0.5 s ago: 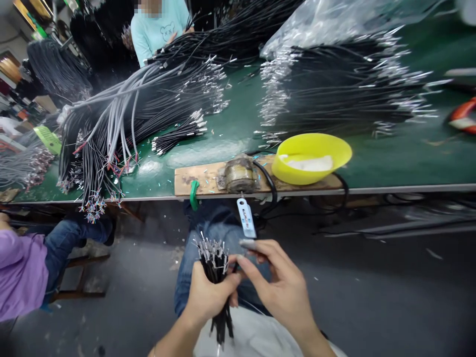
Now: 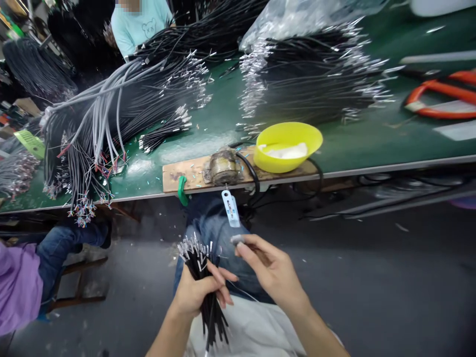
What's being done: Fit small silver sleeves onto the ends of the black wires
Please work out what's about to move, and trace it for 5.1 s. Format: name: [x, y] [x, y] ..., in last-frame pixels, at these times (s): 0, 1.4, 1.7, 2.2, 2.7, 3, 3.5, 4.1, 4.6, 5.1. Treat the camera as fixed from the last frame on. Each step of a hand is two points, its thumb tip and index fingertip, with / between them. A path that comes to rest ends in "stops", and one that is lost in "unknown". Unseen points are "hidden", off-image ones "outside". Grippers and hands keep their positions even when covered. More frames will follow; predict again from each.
bundle of short black wires: [202, 278] [202, 272] [204, 271] [205, 270] [205, 271] [210, 271] [203, 269] [209, 278] [212, 272] [208, 263]
left hand: [225, 276]/[221, 282] [218, 258]/[213, 263] [221, 259]/[219, 269] [223, 260]/[215, 268] [222, 260]/[220, 269] [233, 267]/[223, 275] [223, 261]/[216, 268] [230, 271]/[230, 277] [226, 256]/[222, 266] [227, 256]/[223, 264]
right hand: [235, 245]/[229, 245] [224, 249]/[231, 269] [229, 250]/[237, 273] [230, 248]/[234, 266] [232, 246]/[233, 259] [229, 248]/[241, 269] [223, 252]/[224, 260] [237, 239]/[249, 262] [234, 247]/[237, 265] [234, 246]/[231, 251]

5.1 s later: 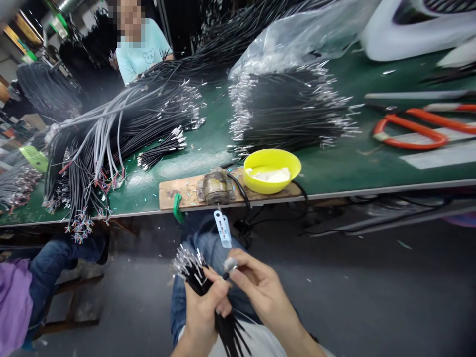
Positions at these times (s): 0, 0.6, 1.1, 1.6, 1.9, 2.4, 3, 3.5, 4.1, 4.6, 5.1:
bundle of short black wires: [204, 286] [189, 273] [192, 262] [197, 280] [213, 309] [212, 303] [204, 288] [202, 282] [200, 287] [205, 297] [208, 302]
left hand: [222, 279]/[218, 286] [224, 271]/[220, 274] [225, 259]/[222, 264] [220, 279]/[218, 266] [245, 325]/[225, 296] [234, 295]/[224, 294] [224, 273]/[216, 290] [221, 271]/[219, 262] [201, 267]/[208, 266] [223, 293]/[223, 294] [229, 303]/[229, 303]
right hand: [228, 269]/[225, 274] [227, 216]/[228, 237] [223, 213]/[211, 226] [242, 249]/[240, 263] [222, 297]/[214, 289] [240, 278]/[238, 286] [227, 267]/[231, 280] [237, 256]/[242, 269] [222, 281]/[214, 283] [229, 287]/[230, 290] [236, 291]/[235, 296]

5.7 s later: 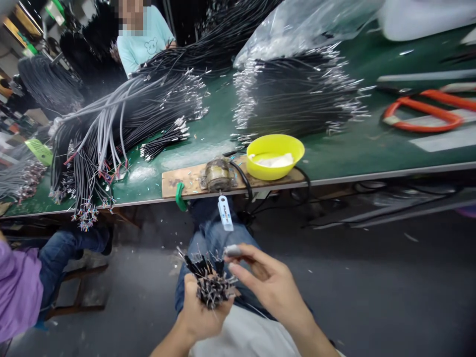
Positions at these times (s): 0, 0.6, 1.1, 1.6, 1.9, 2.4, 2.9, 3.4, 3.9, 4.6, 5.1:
bundle of short black wires: [210, 285] [193, 270] [197, 270] [197, 263] [199, 264] [203, 267] [205, 272] [205, 274] [208, 277] [201, 276] [195, 267]
left hand: [237, 295]/[235, 300] [215, 265]/[208, 266] [215, 263]/[212, 265] [215, 258]/[217, 262] [217, 259]/[213, 261] [219, 261]/[208, 263] [220, 264]/[221, 279] [224, 267]/[219, 281] [235, 278]/[224, 281] [223, 271]/[221, 282] [219, 262]/[216, 274]
right hand: [226, 262]/[224, 254] [223, 257]/[220, 252] [218, 248]/[218, 242] [225, 247]/[219, 245] [226, 248]/[219, 247] [229, 252]/[217, 253] [232, 253]/[230, 248] [226, 253]/[235, 274] [237, 257]/[240, 276] [234, 264]/[232, 279] [235, 246]/[228, 249]

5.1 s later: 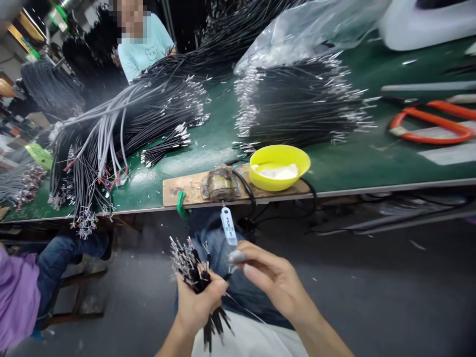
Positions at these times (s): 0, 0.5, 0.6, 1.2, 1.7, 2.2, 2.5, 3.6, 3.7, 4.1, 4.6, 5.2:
bundle of short black wires: [198, 281] [188, 270] [188, 265] [195, 255] [206, 276] [203, 282] [205, 283] [213, 278] [215, 279] [210, 278] [208, 283] [208, 282]
left hand: [222, 277]/[220, 289] [224, 275]/[217, 276] [224, 268]/[218, 269] [230, 258]/[225, 261] [232, 276]/[225, 271] [223, 273]/[214, 279] [225, 276]/[214, 280] [238, 284]/[224, 278] [240, 287]/[226, 282] [235, 276]/[223, 279] [232, 279]/[220, 280] [235, 275]/[218, 278]
right hand: [240, 262]/[233, 264] [237, 223]/[231, 237] [229, 213]/[225, 231] [234, 210]/[215, 225] [227, 262]/[226, 258] [222, 262]/[233, 284] [223, 262]/[227, 278] [231, 261]/[249, 288] [232, 260]/[253, 289] [228, 264]/[235, 281] [230, 268]/[233, 278] [232, 262]/[239, 282]

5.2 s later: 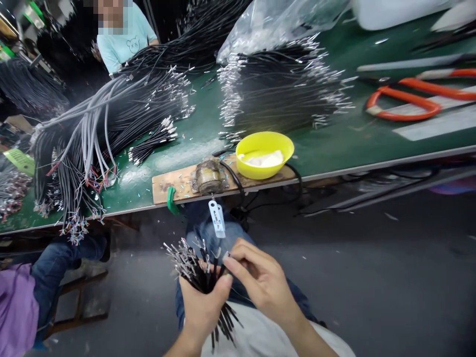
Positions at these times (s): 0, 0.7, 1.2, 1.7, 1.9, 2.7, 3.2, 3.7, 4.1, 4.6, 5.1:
left hand: [229, 269]/[212, 273] [219, 269]/[221, 284] [211, 268]/[221, 287] [215, 262]/[218, 278] [214, 265]/[223, 280] [223, 275]/[215, 271] [224, 272]/[216, 268] [221, 266]/[220, 280] [231, 272]/[225, 268] [230, 270]/[227, 283] [231, 273]/[226, 281]
right hand: [224, 256]/[232, 276] [230, 255]/[236, 277] [232, 252]/[228, 262] [225, 255]/[225, 264] [228, 254]/[229, 267] [231, 263]/[233, 263] [232, 264]/[231, 257] [235, 259]/[233, 255] [236, 254]/[231, 253] [247, 248]/[238, 270] [238, 259]/[238, 272]

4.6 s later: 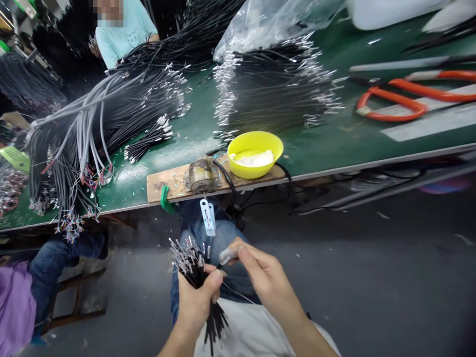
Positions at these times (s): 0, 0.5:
right hand: [235, 245]/[227, 267] [227, 256]/[227, 269]

